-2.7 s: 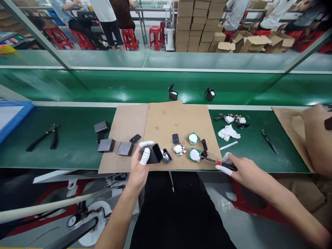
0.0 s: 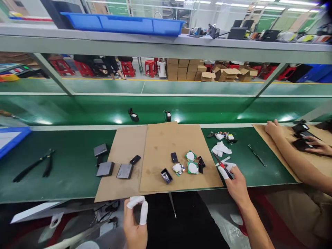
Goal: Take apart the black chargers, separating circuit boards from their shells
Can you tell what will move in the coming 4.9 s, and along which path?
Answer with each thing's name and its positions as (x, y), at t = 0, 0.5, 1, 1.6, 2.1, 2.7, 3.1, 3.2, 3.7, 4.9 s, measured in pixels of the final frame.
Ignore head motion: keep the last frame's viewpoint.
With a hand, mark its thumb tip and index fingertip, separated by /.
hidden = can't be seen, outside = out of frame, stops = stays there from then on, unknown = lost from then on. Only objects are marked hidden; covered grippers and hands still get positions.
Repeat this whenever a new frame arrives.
red-handled pliers: (222, 166) (219, 168) (221, 168) (218, 168) (213, 154) (181, 140) stops
green circuit board with white pad: (190, 156) (190, 156) (190, 156) (190, 156) (190, 156) (190, 156) (194, 150) (190, 154) (180, 177) (200, 211)
dark gray charger shell: (166, 176) (166, 176) (166, 176) (166, 176) (166, 176) (166, 176) (162, 180) (161, 182) (161, 186) (175, 204)
gray charger with dangling black cap: (125, 172) (126, 173) (133, 187) (126, 173) (126, 178) (124, 176) stops
left hand: (144, 202)/(142, 199) (132, 175)/(121, 169) (123, 187)/(133, 179) (131, 174)/(124, 165) (128, 177)/(117, 172) (144, 180)/(130, 174) (171, 177)/(165, 171) (170, 178)/(166, 174) (176, 183)/(166, 176) (191, 212)/(176, 187)
right hand: (220, 168)/(220, 170) (218, 172)/(221, 174) (217, 173)/(222, 176) (215, 172)/(219, 175) (208, 157)/(213, 158) (189, 155)/(195, 154) (192, 155)/(193, 146) (190, 161)/(191, 148) (181, 194)/(185, 175) outside/(201, 188)

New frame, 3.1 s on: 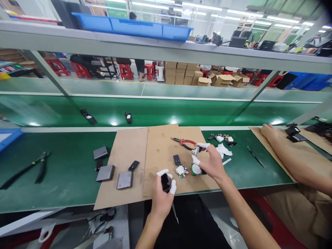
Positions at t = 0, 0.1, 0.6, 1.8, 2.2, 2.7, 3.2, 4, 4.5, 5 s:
green circuit board with white pad: (198, 151) (194, 155) (188, 178) (215, 211) (203, 210) (199, 209) (199, 206) hidden hidden hidden
dark gray charger shell: (166, 182) (165, 185) (169, 188) (186, 205) (184, 209) (183, 209) (188, 208) (189, 192) (186, 189) (174, 178)
left hand: (175, 179)/(169, 172) (175, 180)/(171, 176) (184, 184)/(173, 178) (202, 214)/(185, 188) (201, 216)/(191, 191) (197, 214)/(191, 191) (205, 212)/(193, 187) (184, 192)/(179, 181) (191, 200)/(178, 184) (178, 187)/(164, 175)
right hand: (196, 156)/(197, 147) (195, 162)/(196, 149) (189, 195)/(193, 176) outside/(213, 187) (208, 244)/(205, 202) (201, 234)/(204, 206) (193, 225)/(196, 189) (197, 194)/(196, 177) (192, 183)/(189, 173) (189, 178)/(186, 170)

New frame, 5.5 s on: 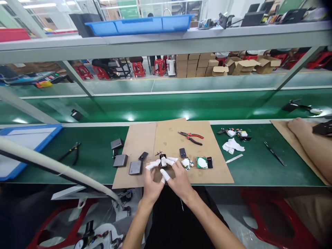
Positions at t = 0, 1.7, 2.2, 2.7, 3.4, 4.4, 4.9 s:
dark gray charger shell: (163, 163) hidden (163, 162) (177, 163) (212, 158) (231, 151) (224, 154)

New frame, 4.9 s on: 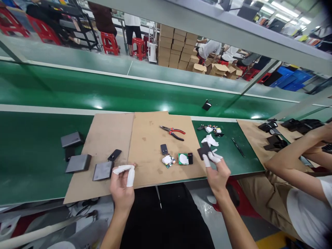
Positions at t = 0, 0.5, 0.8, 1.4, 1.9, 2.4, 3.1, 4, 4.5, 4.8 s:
dark gray charger shell: (204, 151) (199, 153) (201, 152) (208, 153) (202, 160) (200, 163) (192, 167) (176, 169) (137, 170) (138, 166)
left hand: (133, 169)/(130, 168) (133, 169)/(130, 168) (133, 170)/(130, 168) (134, 169)/(131, 168) (135, 169)/(131, 168) (135, 169)/(131, 168) (135, 170)/(132, 169) (135, 174)/(133, 172) (142, 174)/(138, 164) (140, 172)/(139, 165)
right hand: (206, 158)/(207, 155) (199, 161)/(200, 156) (203, 159)/(203, 154) (214, 155)/(213, 147) (207, 165)/(200, 151) (210, 165)/(205, 152) (198, 168)/(191, 157) (180, 172)/(184, 162) (140, 176)/(143, 167) (158, 189)/(160, 182)

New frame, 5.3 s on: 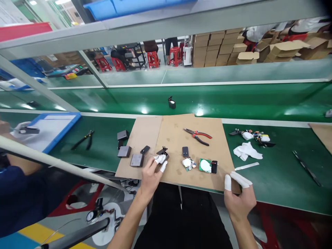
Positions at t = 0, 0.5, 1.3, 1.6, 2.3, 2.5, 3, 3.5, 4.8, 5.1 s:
dark gray charger shell: (162, 156) (166, 149) (166, 144) (168, 148) (171, 159) (169, 155) (173, 165) (172, 162) (166, 163) (167, 167)
left hand: (164, 162)/(165, 157) (168, 155)/(169, 149) (164, 150)/(163, 143) (169, 154)/(169, 148) (162, 164)/(166, 154) (160, 164)/(165, 155) (163, 166)/(168, 155) (162, 167)/(167, 156) (162, 166)/(159, 162) (163, 167)/(161, 164)
right hand: (227, 176)/(232, 175) (228, 176)/(233, 175) (227, 176)/(231, 175) (227, 175)/(231, 175) (227, 176)/(231, 176) (227, 176)/(230, 176) (227, 176)/(230, 176) (227, 176)/(230, 176) (227, 177)/(230, 177) (198, 183)/(198, 171)

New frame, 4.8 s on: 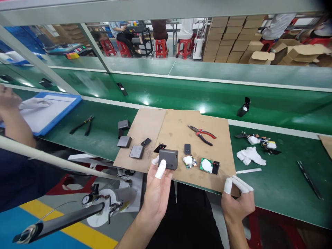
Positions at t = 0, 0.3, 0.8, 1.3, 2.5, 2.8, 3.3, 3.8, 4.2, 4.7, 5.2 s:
dark gray charger shell: (168, 159) (170, 163) (169, 173) (170, 185) (155, 161) (159, 162) (158, 160) (158, 156) (156, 154) (154, 144) (154, 144)
gray charger with dangling black cap: (137, 151) (137, 151) (137, 151) (137, 151) (137, 151) (137, 151) (134, 154) (137, 154) (137, 152) (130, 160) (138, 148)
left hand: (165, 162)/(161, 157) (166, 164)/(164, 159) (167, 177)/(161, 169) (165, 190)/(161, 177) (158, 163)/(149, 161) (156, 171)/(146, 164) (137, 151)/(131, 148) (141, 152)/(131, 147) (140, 151)/(132, 144) (121, 155)/(130, 152) (140, 150)/(135, 145)
right hand: (228, 180)/(231, 180) (200, 184)/(203, 172) (177, 187)/(185, 173) (174, 199)/(188, 187) (173, 185)/(173, 178) (155, 174)/(157, 160) (157, 168)/(154, 157) (157, 164)/(155, 158) (157, 155)/(158, 148) (193, 137)/(196, 139) (207, 142)/(205, 139)

